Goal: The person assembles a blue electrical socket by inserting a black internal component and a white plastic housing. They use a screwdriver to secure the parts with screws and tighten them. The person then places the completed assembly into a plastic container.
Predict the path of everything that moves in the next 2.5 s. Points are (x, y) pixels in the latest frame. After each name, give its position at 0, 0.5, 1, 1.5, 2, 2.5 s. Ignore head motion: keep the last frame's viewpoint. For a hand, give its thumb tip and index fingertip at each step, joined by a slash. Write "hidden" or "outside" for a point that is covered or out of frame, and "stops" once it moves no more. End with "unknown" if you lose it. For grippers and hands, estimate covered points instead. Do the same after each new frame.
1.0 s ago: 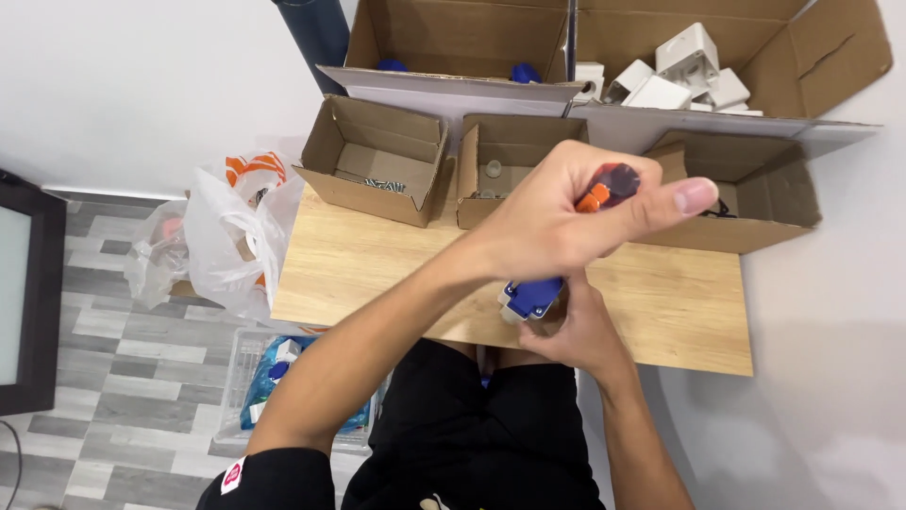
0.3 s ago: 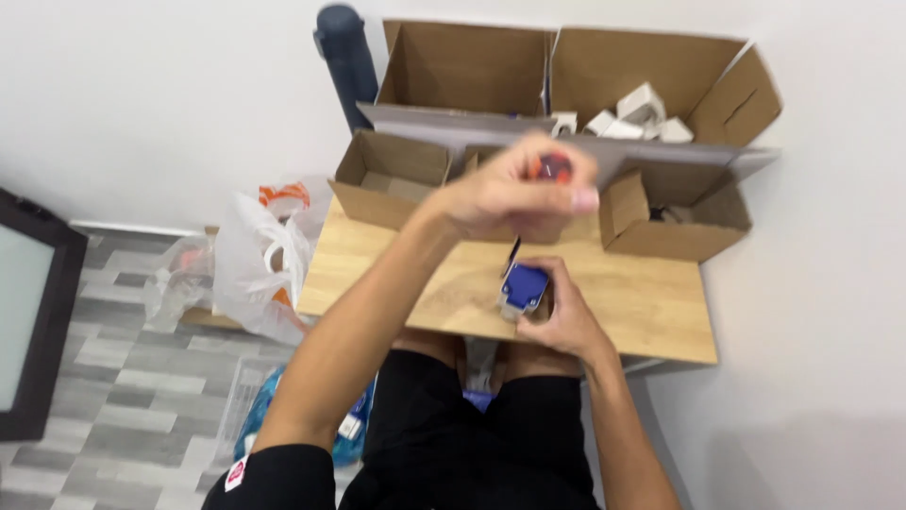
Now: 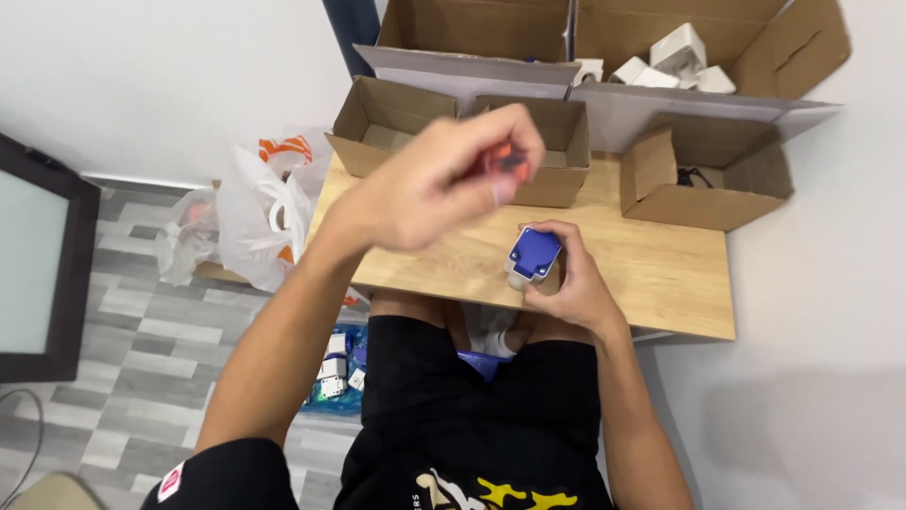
orange-handled screwdriver: (498, 164) (419, 223) stops
blue and white electrical socket assembly: (534, 258) (540, 246) (540, 234) (510, 250) (323, 202) (134, 322)
left hand: (505, 196)/(526, 179) (459, 251)/(480, 230) (477, 249)/(490, 218) (529, 270)/(521, 204) (320, 228)/(317, 180) (85, 338)/(114, 298)
right hand: (521, 293)/(535, 227) (522, 274)/(558, 208) (521, 265)/(566, 199) (509, 298)/(527, 259) (513, 272)/(540, 212) (511, 267)/(534, 210)

